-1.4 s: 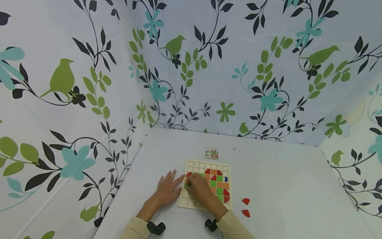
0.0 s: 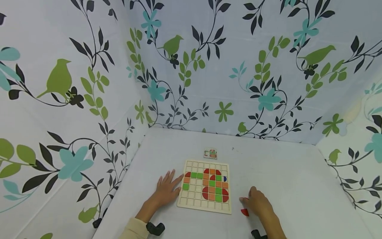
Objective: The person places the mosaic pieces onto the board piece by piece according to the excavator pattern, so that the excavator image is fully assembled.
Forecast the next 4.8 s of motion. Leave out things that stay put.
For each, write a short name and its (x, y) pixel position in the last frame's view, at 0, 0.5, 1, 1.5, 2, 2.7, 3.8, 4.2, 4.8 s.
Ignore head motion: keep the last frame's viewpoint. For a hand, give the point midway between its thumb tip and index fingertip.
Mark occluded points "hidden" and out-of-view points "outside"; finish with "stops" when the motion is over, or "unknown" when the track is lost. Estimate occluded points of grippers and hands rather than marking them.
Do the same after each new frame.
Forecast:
red quarter-circle mosaic piece: (243, 197) (241, 194) (237, 185) (205, 184) (185, 193) stops
right hand: (241, 198) (237, 195) (233, 186) (201, 184) (181, 195) (181, 194) (181, 193) (182, 194) (228, 198)

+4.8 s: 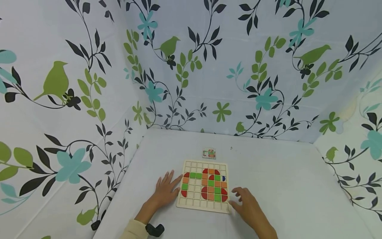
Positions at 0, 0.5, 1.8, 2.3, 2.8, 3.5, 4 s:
red quarter-circle mosaic piece: (243, 210) (242, 209) (233, 193) (204, 188) (190, 191) stops
right hand: (226, 197) (240, 210) (228, 193) (197, 187) (185, 193) stops

